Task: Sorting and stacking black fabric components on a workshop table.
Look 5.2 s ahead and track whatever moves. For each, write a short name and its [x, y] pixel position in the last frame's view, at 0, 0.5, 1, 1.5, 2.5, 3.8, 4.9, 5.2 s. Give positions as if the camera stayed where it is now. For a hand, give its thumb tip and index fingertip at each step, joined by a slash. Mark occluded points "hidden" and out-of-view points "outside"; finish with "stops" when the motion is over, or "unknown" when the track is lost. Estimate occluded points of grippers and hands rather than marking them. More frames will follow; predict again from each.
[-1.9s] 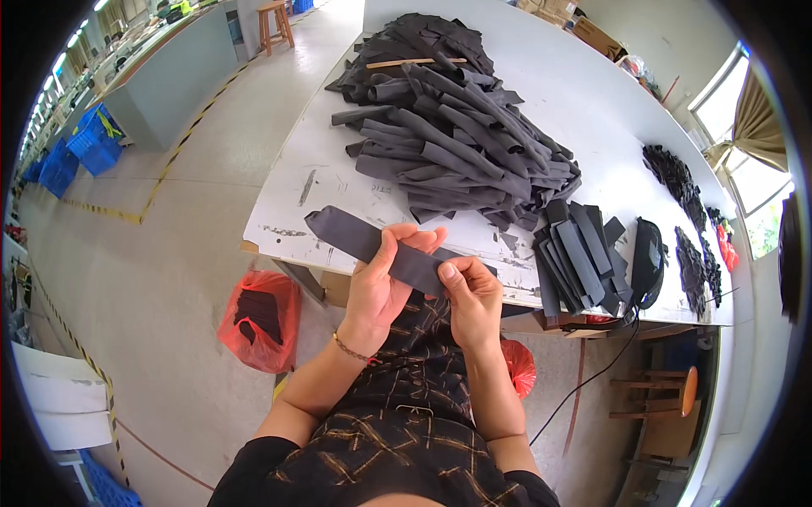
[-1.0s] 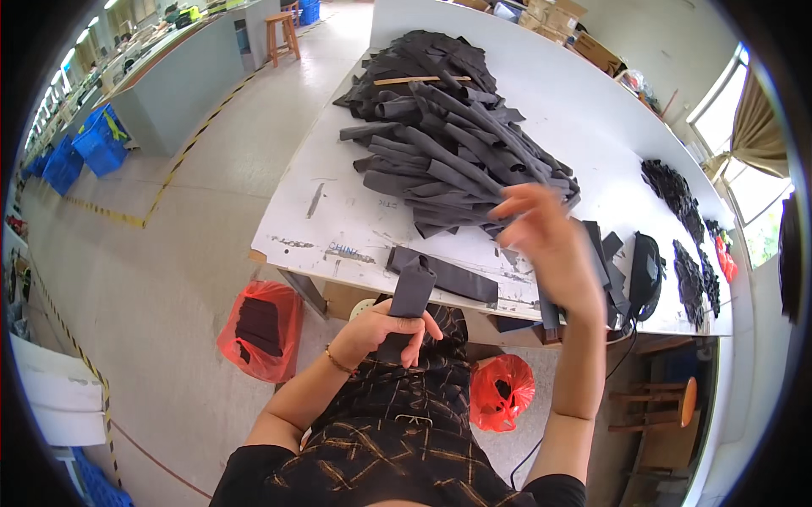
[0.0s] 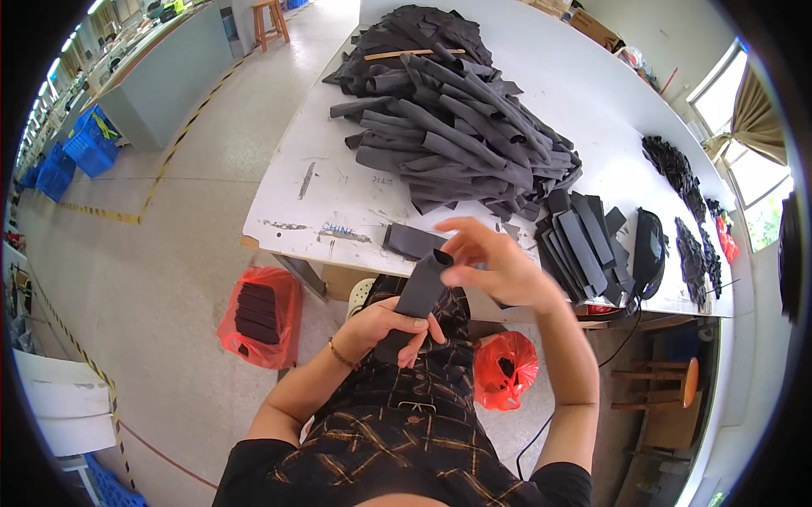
dark gray fabric sleeve: [415, 303] [370, 264] [439, 263] [437, 254] [414, 249] [437, 253] stops
dark gray fabric sleeve: hidden hidden hidden hidden hidden hidden [354, 180] [374, 195]
flat black insert strip: hidden hidden hidden hidden hidden [575, 240] [474, 249] [458, 257]
left hand: [427, 323]/[435, 338] [397, 261]/[426, 258] [391, 241]/[389, 226] [410, 225]/[408, 219] [380, 214]/[390, 203] [452, 127]/[420, 152] [346, 178]/[367, 176] [375, 191]/[385, 181]
right hand: [449, 275]/[443, 244] [457, 295]/[455, 293] [498, 278]/[497, 282] [503, 261]/[505, 265] [456, 266]/[462, 238] [594, 249]/[595, 247] [480, 273]/[497, 254] [458, 278]/[471, 239]

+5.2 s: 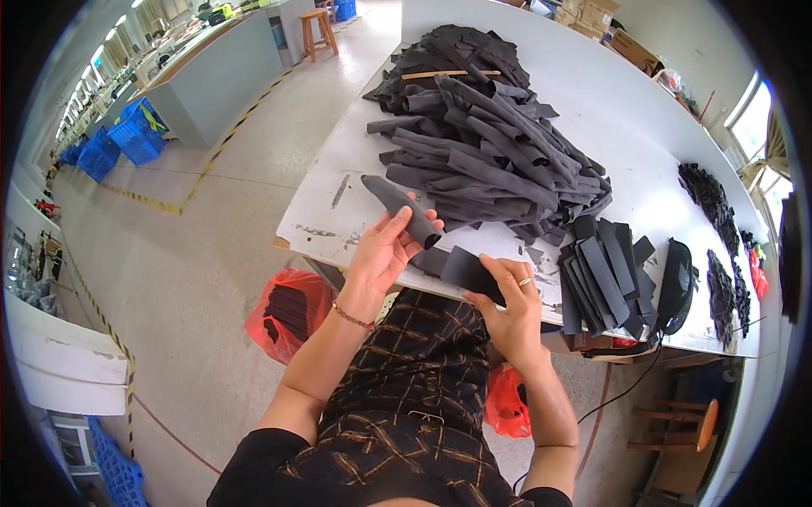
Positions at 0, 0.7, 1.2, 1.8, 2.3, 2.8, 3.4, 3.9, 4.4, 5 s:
dark gray fabric sleeve: [402, 209] [412, 225] [386, 229] [394, 235] [397, 240] [374, 229] [426, 256] [430, 255] [462, 245] [459, 268]
flat black insert strip: [476, 275] [479, 260] [458, 274] hidden hidden hidden hidden hidden hidden hidden
left hand: [402, 206]/[414, 197] [441, 243]/[428, 206] [442, 238]/[466, 235] [416, 229]/[444, 220] [426, 240]/[453, 231] [385, 215]/[424, 196] [375, 225]/[388, 218] [380, 222]/[395, 216] [415, 205]/[427, 205] [430, 242]/[425, 232]
right hand: [474, 295]/[488, 258] [474, 274]/[481, 245] [452, 283]/[461, 264] [465, 282]/[468, 278] [458, 280]/[460, 276] [470, 267]/[479, 267] [475, 270]/[484, 269] [486, 264]/[492, 262] [519, 256]/[522, 257] [506, 282]/[521, 265]

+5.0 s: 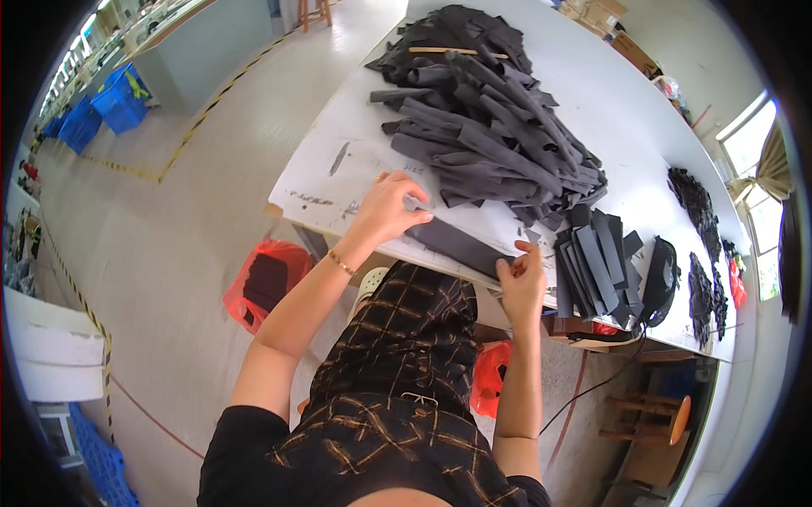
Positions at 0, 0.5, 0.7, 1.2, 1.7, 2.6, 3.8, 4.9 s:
dark gray fabric sleeve: hidden hidden hidden [406, 138] [409, 178] [410, 177] [380, 184] [391, 211]
flat black insert strip: hidden [591, 257] [590, 251] [603, 238] [507, 242] [492, 241] [457, 249] hidden
left hand: [428, 217]/[423, 206] [516, 159]/[514, 154] [511, 150]/[509, 146] [394, 123]/[412, 126] [417, 180]/[426, 172] [422, 181]/[424, 169] [444, 204]/[464, 202] [422, 210]/[447, 198]
right hand: [502, 262]/[517, 247] [611, 266]/[611, 264] [590, 261]/[597, 257] [596, 258]/[603, 255] [499, 266]/[516, 258] [493, 260]/[495, 233] [456, 265]/[468, 240] [458, 257]/[462, 254]

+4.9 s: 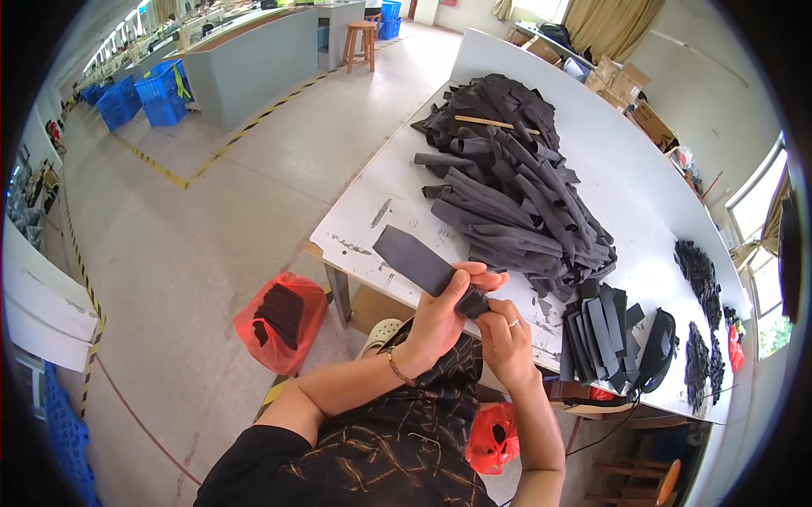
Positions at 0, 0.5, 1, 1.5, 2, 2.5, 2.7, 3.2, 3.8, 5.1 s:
dark gray fabric sleeve: [429, 270] [443, 282] [448, 287] [451, 289] [444, 280] [452, 283] [453, 282] [439, 280] [502, 288] [476, 321]
left hand: [459, 274]/[480, 266] [415, 259]/[420, 253] [419, 266]/[428, 257] [415, 262]/[429, 256] [398, 250]/[408, 244] [414, 249]/[423, 247] [422, 253]/[429, 239] [440, 261]/[462, 261] [475, 256]/[479, 243] [515, 225]/[514, 221]
right hand: [480, 319]/[486, 316] [493, 328]/[494, 321] [501, 330]/[498, 326] [496, 330]/[500, 320] [504, 307]/[513, 297] [504, 302]/[502, 306] [493, 306]/[495, 311] [482, 312]/[485, 313] [543, 306]/[542, 307] [613, 338]/[614, 336]

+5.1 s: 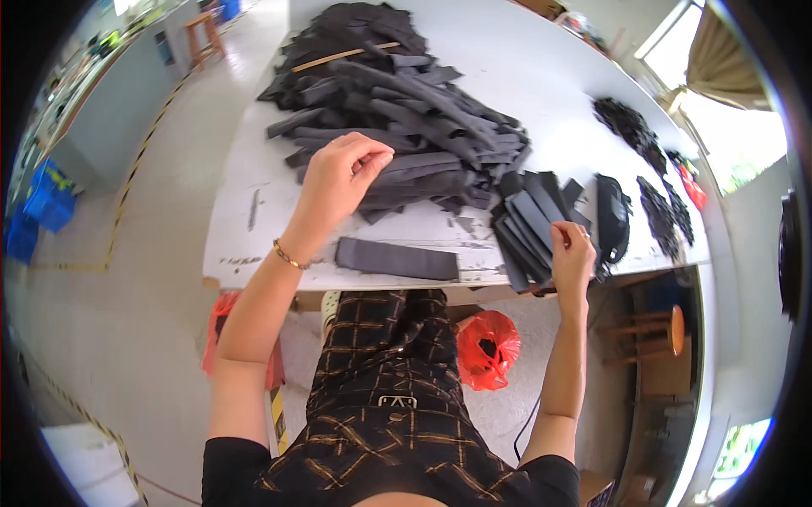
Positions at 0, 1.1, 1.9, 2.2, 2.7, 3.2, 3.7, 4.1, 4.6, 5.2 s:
dark gray fabric sleeve: hidden [387, 225] [338, 209] [342, 184] [398, 197] [422, 199] [413, 208] [377, 208] [372, 210] [382, 211]
flat black insert strip: [535, 224] [534, 229] [528, 216] [533, 210] [492, 251] [481, 245] [480, 244] [446, 258] [436, 239] hidden
left hand: [387, 158]/[384, 154] [394, 210]/[384, 212] [356, 226]/[356, 206] [339, 191]/[358, 187] [404, 198]/[410, 190] [428, 202]/[434, 187] [445, 221]/[427, 188] [440, 218]/[461, 219] [417, 206]/[439, 204] [421, 206]/[449, 208]
right hand: [557, 228]/[557, 226] [536, 248]/[540, 238] [529, 231]/[535, 218] [535, 226]/[545, 220] [500, 269]/[505, 236] [491, 259]/[495, 234] [467, 255]/[481, 222] [436, 257]/[444, 241] [440, 257]/[447, 239] [448, 250]/[457, 248]

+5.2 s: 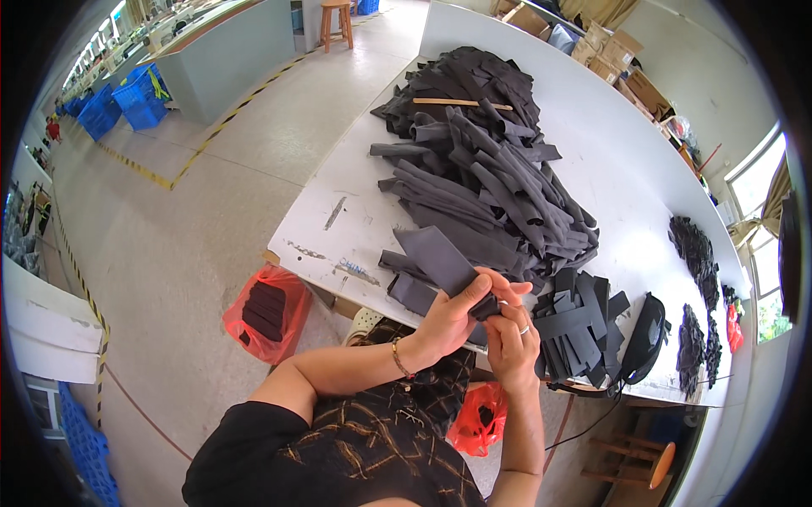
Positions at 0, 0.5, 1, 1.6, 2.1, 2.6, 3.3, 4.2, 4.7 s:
dark gray fabric sleeve: [447, 266] [447, 265] [481, 313] [472, 329] [464, 333] [457, 328] [443, 319] [438, 283] [423, 260]
left hand: [480, 276]/[502, 287] [479, 276]/[500, 286] [490, 346]/[493, 364] [475, 355]/[471, 373] [457, 362]/[453, 376] [454, 359]/[450, 376] [444, 353]/[442, 370] [455, 309]/[466, 328] [448, 263]/[472, 271]
right hand: [487, 320]/[495, 321] [481, 318]/[486, 315] [501, 281]/[498, 278] [513, 303]/[515, 294] [513, 314]/[514, 308] [507, 300]/[504, 292] [517, 289]/[517, 282] [482, 311]/[490, 307] [463, 310]/[474, 301]

